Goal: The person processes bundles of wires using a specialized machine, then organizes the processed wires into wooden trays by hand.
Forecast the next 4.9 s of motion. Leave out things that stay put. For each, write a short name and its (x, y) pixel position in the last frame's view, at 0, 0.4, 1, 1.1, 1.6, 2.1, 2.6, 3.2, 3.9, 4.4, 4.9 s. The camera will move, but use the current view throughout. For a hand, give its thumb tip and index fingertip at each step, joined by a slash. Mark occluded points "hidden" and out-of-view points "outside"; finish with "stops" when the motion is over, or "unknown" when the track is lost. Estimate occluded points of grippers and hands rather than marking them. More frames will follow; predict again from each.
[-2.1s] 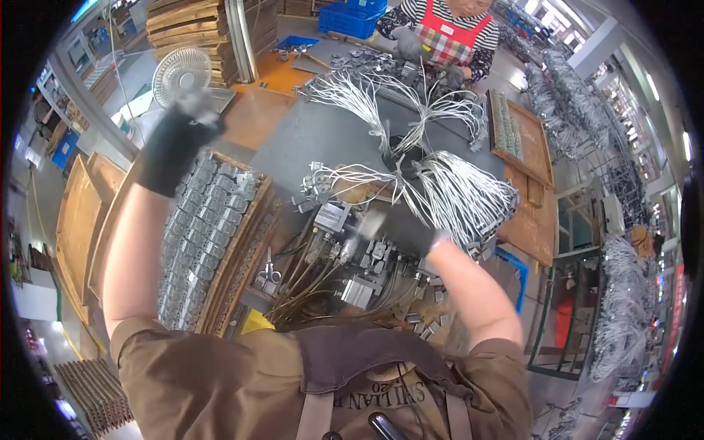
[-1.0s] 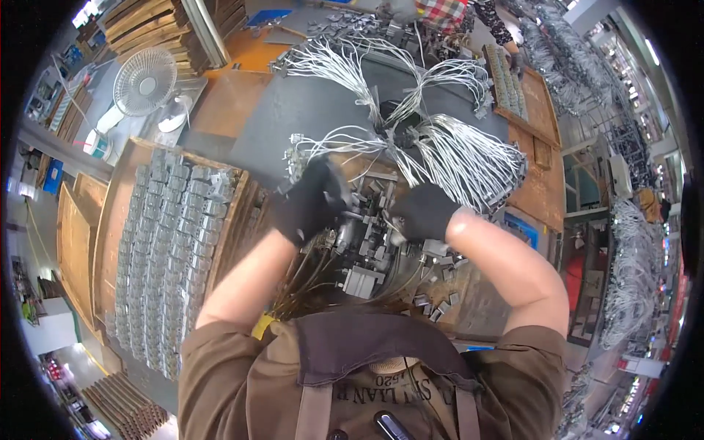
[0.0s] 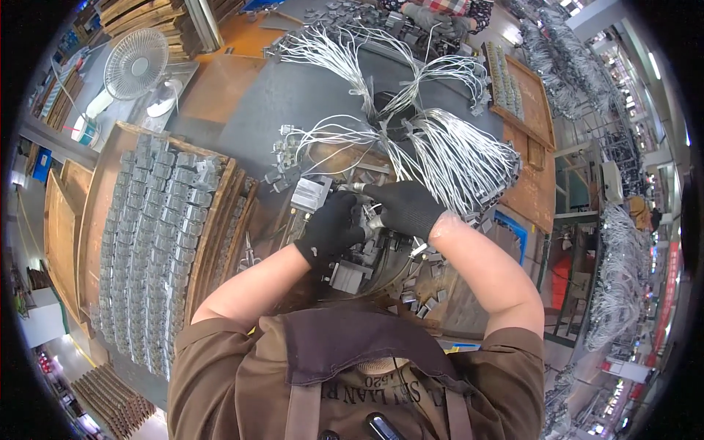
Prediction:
gray metal housing: (364, 218) (359, 208) (363, 229) (363, 227) (369, 222) (367, 231) (367, 231) (367, 231) (389, 227) hidden hidden
gray metal housing: hidden hidden hidden hidden hidden hidden (131, 155) (96, 135) (212, 157) (345, 192) (364, 220)
white wire with terminal: hidden (376, 190) (391, 193) (388, 192) (394, 187) (389, 200) (389, 200) (389, 200) (396, 189) hidden hidden
left hand: (364, 231)/(361, 205) (357, 212)/(360, 201) (370, 238)/(366, 208) (367, 233)/(364, 208) (366, 224)/(357, 207) (299, 199)/(295, 179) (126, 151)/(125, 149) (103, 140)/(106, 129) (386, 229)/(387, 220) (346, 200)/(344, 166) (365, 235)/(362, 203)
right hand: (382, 216)/(362, 191) (383, 202)/(377, 175) (380, 237)/(371, 222) (378, 236)/(369, 221) (378, 234)/(383, 212) (437, 232)/(436, 201) (458, 201)/(459, 191) (383, 157)/(371, 166) (432, 251)/(433, 236) (420, 221)/(408, 211) (380, 234)/(363, 194)

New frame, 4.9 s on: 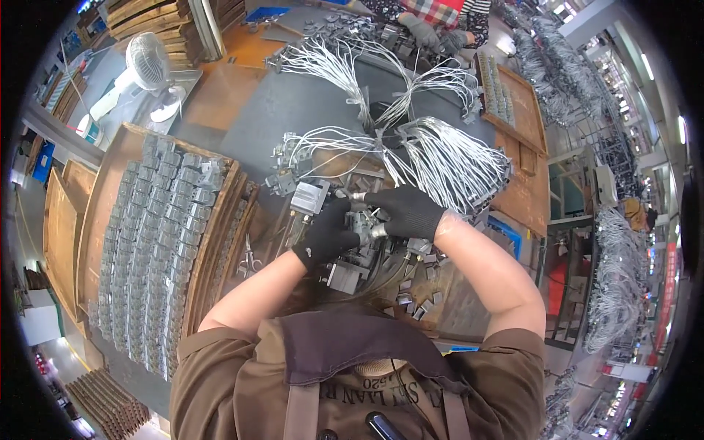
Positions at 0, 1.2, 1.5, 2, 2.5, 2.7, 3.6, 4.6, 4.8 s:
gray metal housing: (361, 222) (359, 221) (366, 230) (365, 227) (369, 229) (369, 229) hidden (316, 151) hidden
gray metal housing: hidden hidden hidden hidden hidden hidden (137, 169) (297, 186) (345, 193)
white wire with terminal: hidden (376, 188) (385, 195) (384, 190) (383, 188) (383, 188) (383, 188) (350, 168) hidden
left hand: (362, 236)/(359, 206) (358, 230)/(360, 219) (367, 245)/(367, 218) (365, 232)/(359, 215) (359, 231)/(349, 209) (362, 249)/(354, 225) (129, 163)/(133, 159) (327, 159)/(323, 151) (342, 206)/(342, 181)
right hand: (376, 234)/(359, 197) (384, 220)/(387, 199) (383, 240)/(376, 224) (376, 234)/(379, 223) (390, 242)/(397, 217) (415, 246)/(416, 220) (365, 227)/(375, 222) (409, 245)/(400, 230) (375, 201)/(363, 185)

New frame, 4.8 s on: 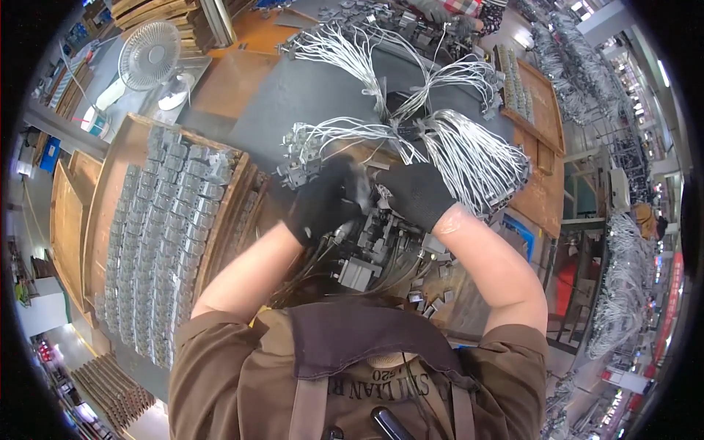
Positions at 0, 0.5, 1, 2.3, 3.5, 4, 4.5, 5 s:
gray metal housing: (361, 189) (377, 218) (376, 207) (379, 221) (378, 228) (378, 228) (378, 228) hidden
left hand: (357, 202)/(358, 176) (376, 233)/(376, 197) (371, 213)/(372, 197) (378, 226)/(373, 205) (360, 250)/(356, 238) (368, 257)/(364, 241) (124, 133)/(121, 134) (124, 157)/(127, 154)
right hand: (391, 197)/(379, 181) (392, 226)/(375, 187) (385, 213)/(366, 180) (389, 227)/(392, 216) (452, 200)/(458, 194) (461, 212)/(457, 196) (509, 156)/(498, 162) (385, 232)/(392, 224)

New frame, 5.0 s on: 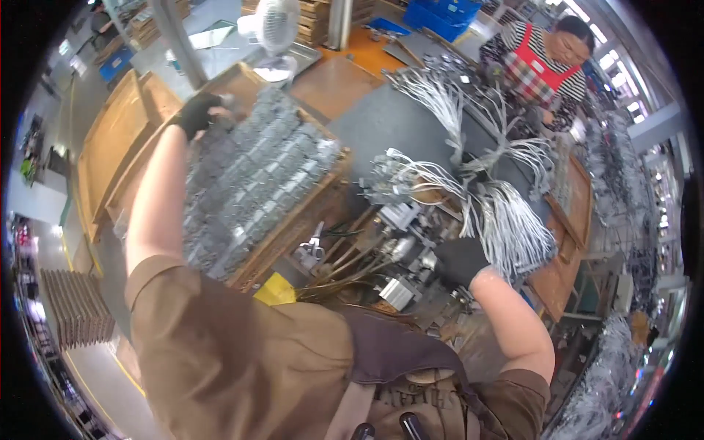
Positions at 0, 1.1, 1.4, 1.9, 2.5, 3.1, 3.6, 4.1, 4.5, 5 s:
gray metal housing: (222, 113) (426, 216) (432, 252) (436, 246) (435, 257) (429, 252) (431, 258) stops
gray metal housing: hidden hidden hidden hidden hidden hidden hidden hidden (220, 118) (245, 70)
left hand: (218, 98)/(221, 98) (415, 220)/(423, 201) (426, 263)/(432, 236) (428, 257)/(437, 231) (424, 263)/(428, 252) (427, 260)/(428, 241) (427, 257)/(423, 238) (382, 201)/(378, 185) (220, 108)/(217, 109) (246, 82)/(247, 73)
right hand: (434, 265)/(440, 261) (446, 238)/(443, 220) (443, 263)/(441, 227) (448, 254)/(440, 227) (435, 272)/(443, 252) (433, 262)/(436, 253) (448, 263)/(455, 256) (492, 268)/(495, 258) (516, 205)/(511, 199) (446, 276)/(448, 272)

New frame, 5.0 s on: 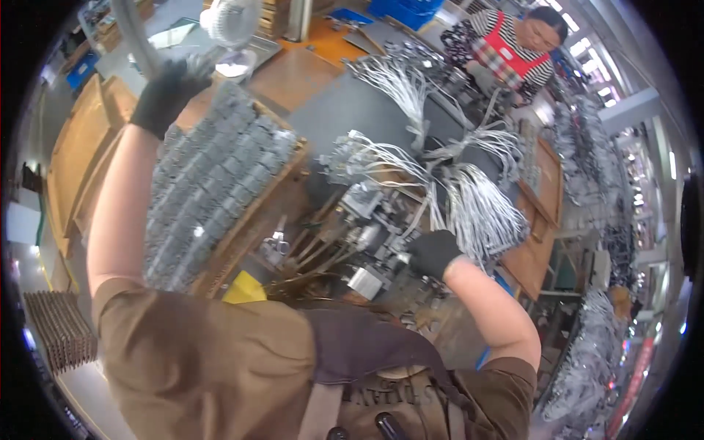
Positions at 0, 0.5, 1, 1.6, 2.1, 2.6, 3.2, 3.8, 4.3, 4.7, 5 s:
gray metal housing: (396, 244) (414, 243) (385, 152) hidden hidden hidden hidden hidden hidden hidden hidden
gray metal housing: (201, 66) hidden hidden (400, 236) (406, 231) (396, 230) (395, 244) stops
white wire with terminal: (418, 214) (425, 205) (404, 180) hidden hidden hidden hidden hidden hidden hidden hidden
left hand: (202, 78)/(203, 69) (409, 245)/(407, 232) (391, 164)/(393, 139) (391, 247)/(399, 219) (390, 244)/(398, 219) (387, 232)/(390, 223) (394, 254)/(398, 228) (395, 244)/(387, 227) (381, 264)/(378, 253) (371, 260)/(367, 252) (370, 271)/(367, 253)
right hand: (415, 261)/(417, 257) (442, 279)/(447, 272) (417, 243)/(413, 232) (414, 249)/(409, 214) (418, 236)/(404, 207) (426, 226)/(431, 203) (400, 255)/(399, 243) (397, 252)/(408, 249) (450, 237)/(449, 239) (457, 215)/(454, 215) (469, 247)/(466, 236)

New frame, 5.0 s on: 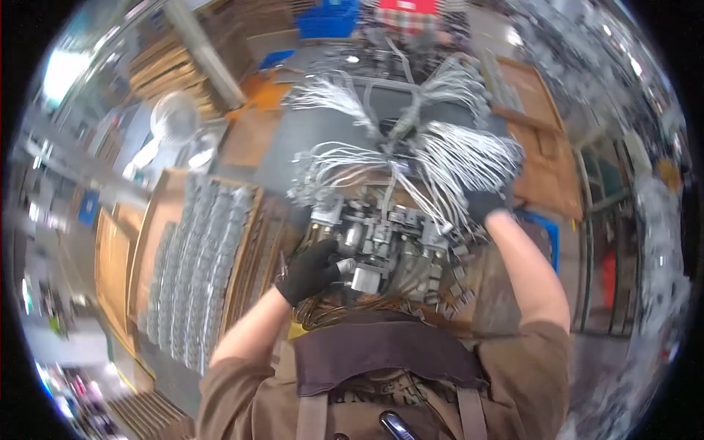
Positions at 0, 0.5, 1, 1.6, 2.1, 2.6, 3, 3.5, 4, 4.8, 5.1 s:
gray metal housing: (381, 233) (381, 233) hidden hidden (403, 231) (329, 152) hidden hidden hidden hidden hidden
gray metal housing: hidden hidden (175, 226) (359, 206) (363, 214) (367, 221) (370, 226) (376, 233) (374, 230) (377, 218) (380, 230)
white wire with terminal: (389, 192) (389, 192) (389, 192) (389, 192) (396, 195) (361, 174) hidden hidden hidden hidden hidden
left hand: (351, 268)/(347, 254) (157, 223)/(150, 218) (171, 229)/(173, 226) (355, 214)/(360, 202) (398, 249)/(396, 235) (334, 167)/(327, 145) (372, 241)/(370, 212) (374, 247)/(372, 219) (376, 240)/(373, 213) (371, 219)/(373, 214) (375, 231)/(377, 229)
right hand: (468, 201)/(462, 192) (408, 185)/(412, 175) (360, 213)/(361, 201) (441, 240)/(437, 231) (464, 237)/(465, 229) (462, 247)/(458, 234) (388, 222)/(370, 198) (389, 235)/(360, 204) (387, 232)/(359, 203) (380, 202)/(369, 182) (387, 243)/(385, 221)

